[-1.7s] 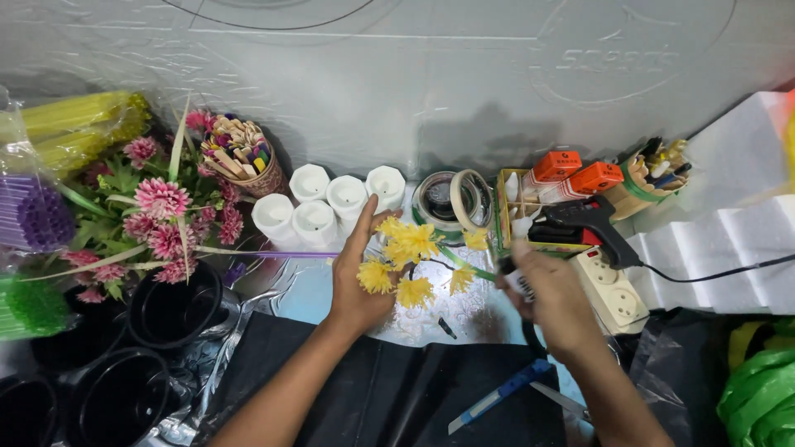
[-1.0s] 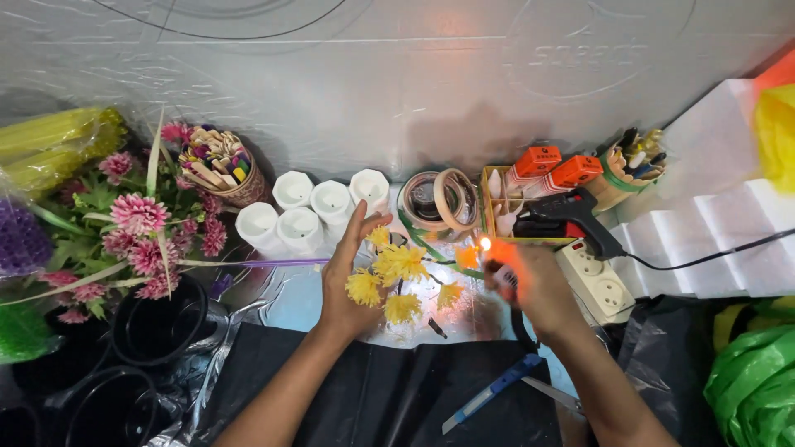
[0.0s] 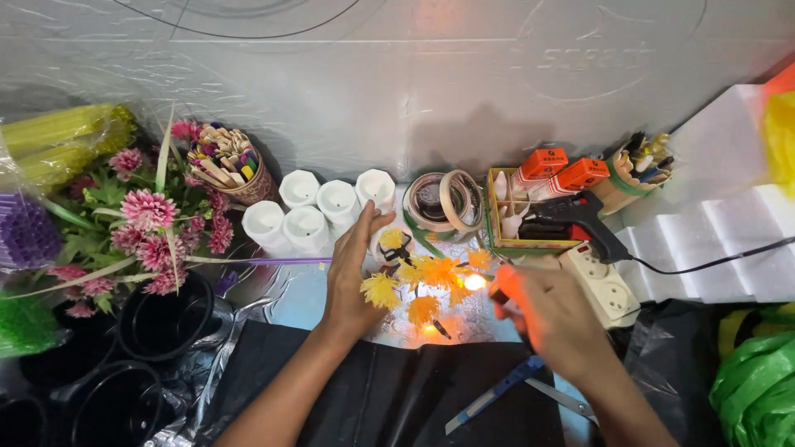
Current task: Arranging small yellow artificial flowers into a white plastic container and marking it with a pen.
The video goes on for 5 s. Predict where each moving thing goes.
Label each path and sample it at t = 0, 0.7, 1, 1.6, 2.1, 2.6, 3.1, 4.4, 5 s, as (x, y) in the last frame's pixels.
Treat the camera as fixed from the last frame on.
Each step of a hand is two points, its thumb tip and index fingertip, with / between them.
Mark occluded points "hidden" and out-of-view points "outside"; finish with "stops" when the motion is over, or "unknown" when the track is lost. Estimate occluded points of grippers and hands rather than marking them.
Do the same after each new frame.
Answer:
small white pot with yellow artificial flowers: (410, 271) (419, 256) (418, 250) (424, 254) (429, 254) (422, 253) (399, 263) (402, 253) (396, 248)
white lighter with black top: (509, 305) (542, 260) (552, 268) (516, 294) (530, 274) (524, 271) (515, 286) (495, 286) (496, 292)
left hand: (404, 273)/(367, 205) (383, 273)/(380, 214) (391, 274)/(392, 233) (414, 271)/(400, 229) (411, 270)/(400, 228) (426, 290)/(407, 245) (416, 318)/(413, 251) (403, 283)/(386, 228) (417, 280)/(394, 251)
right hand: (501, 279)/(491, 316) (540, 234)/(530, 198) (548, 244)/(525, 216) (506, 276)/(502, 266) (525, 256)/(518, 228) (520, 246)/(505, 223) (506, 263)/(484, 244) (492, 270)/(483, 254) (487, 266)/(476, 256)

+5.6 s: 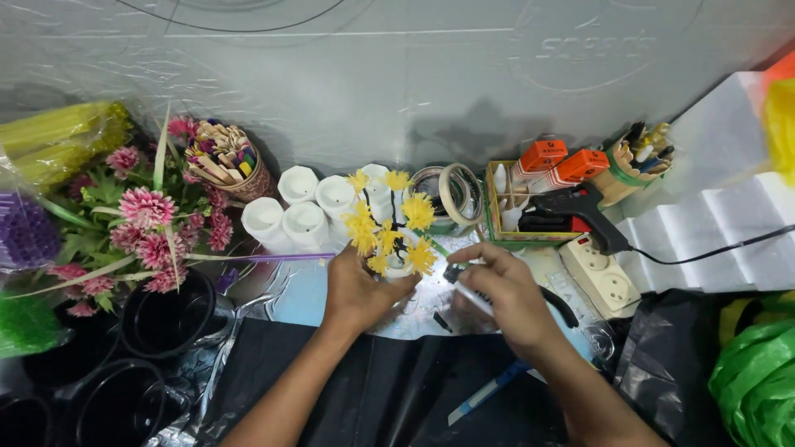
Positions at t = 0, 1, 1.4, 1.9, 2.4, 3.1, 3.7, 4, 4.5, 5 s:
white lighter with black top: (470, 291) (471, 291) (487, 296) (466, 302) (463, 304) (470, 297) (454, 305) (467, 294) (456, 304) (470, 289)
left hand: (418, 275)/(392, 250) (419, 271)/(381, 237) (414, 266)/(382, 226) (415, 266)/(379, 232) (412, 263)/(375, 242) (412, 264)/(376, 244) (424, 275)/(391, 282) (413, 282)/(405, 252) (419, 280)/(400, 245) (418, 282)/(399, 248)
right hand: (464, 277)/(450, 259) (465, 270)/(445, 243) (488, 271)/(483, 264) (461, 280)/(455, 276) (462, 279)/(444, 265) (473, 273)/(465, 264) (450, 282)/(432, 268) (462, 270)/(442, 252) (450, 279)/(449, 279) (471, 264)/(464, 249)

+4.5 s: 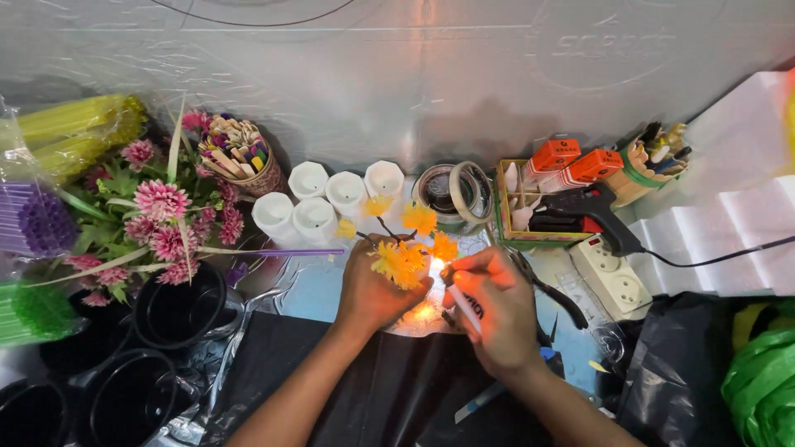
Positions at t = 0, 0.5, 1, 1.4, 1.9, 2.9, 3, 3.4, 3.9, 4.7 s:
small white pot with yellow artificial flowers: (401, 252) (397, 251) (400, 264) (402, 262) (404, 263) (406, 264) (407, 264) (408, 265) (413, 271) (424, 279)
white lighter with black top: (465, 302) (479, 287) (507, 287) (503, 299) (489, 289) (471, 286) (466, 286) (464, 291) (503, 247) (498, 276)
left hand: (427, 276)/(409, 242) (426, 278)/(407, 245) (413, 272)/(413, 232) (394, 269)/(402, 234) (411, 274)/(408, 238) (418, 275)/(410, 235) (400, 274)/(406, 239) (409, 270)/(408, 246) (428, 297)/(414, 240) (449, 309)/(430, 265)
right hand: (460, 277)/(458, 276) (481, 262)/(474, 247) (496, 263)/(477, 250) (488, 277)/(483, 271) (451, 290)/(450, 261) (434, 277)/(442, 253) (440, 277)/(439, 255) (439, 283)/(441, 271) (508, 230)/(493, 261) (497, 257)/(497, 290)

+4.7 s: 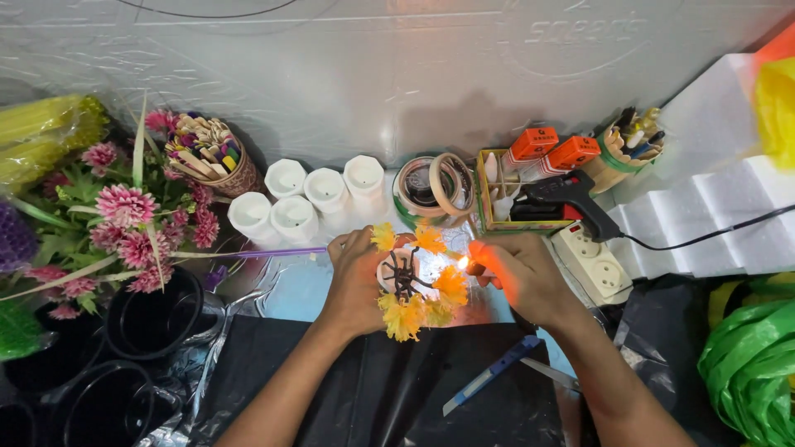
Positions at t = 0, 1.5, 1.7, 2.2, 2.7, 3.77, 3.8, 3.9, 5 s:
small white pot with yellow artificial flowers: (405, 276) (404, 275) (401, 274) (388, 264) stops
white lighter with black top: (479, 269) (479, 275) (493, 269) (497, 251) (482, 265) (452, 299) (453, 298) (458, 292) (444, 299)
left hand: (432, 305)/(411, 261) (425, 300)/(396, 269) (427, 298)/(395, 260) (401, 296)/(406, 232) (397, 290)/(403, 234) (397, 286)/(401, 229) (397, 284)/(401, 229) (397, 284)/(401, 227) (407, 282)/(403, 227)
right hand: (478, 250)/(478, 283) (476, 251)/(481, 290) (492, 248)/(490, 287) (495, 221)/(480, 259) (475, 236)/(466, 270) (416, 284)/(408, 262) (414, 283)/(406, 261) (420, 276)/(415, 251) (422, 273)/(411, 268)

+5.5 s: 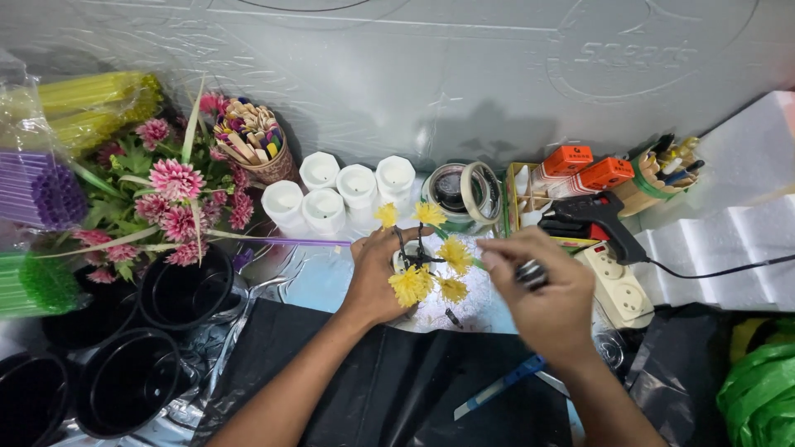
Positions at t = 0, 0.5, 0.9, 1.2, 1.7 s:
white lighter with black top: (529, 273) (499, 250) (493, 246) (496, 242) (489, 245)
right hand: (483, 257)/(474, 248) (461, 260)/(458, 249) (454, 260)/(452, 251) (458, 248)/(456, 246) (445, 262)/(450, 255)

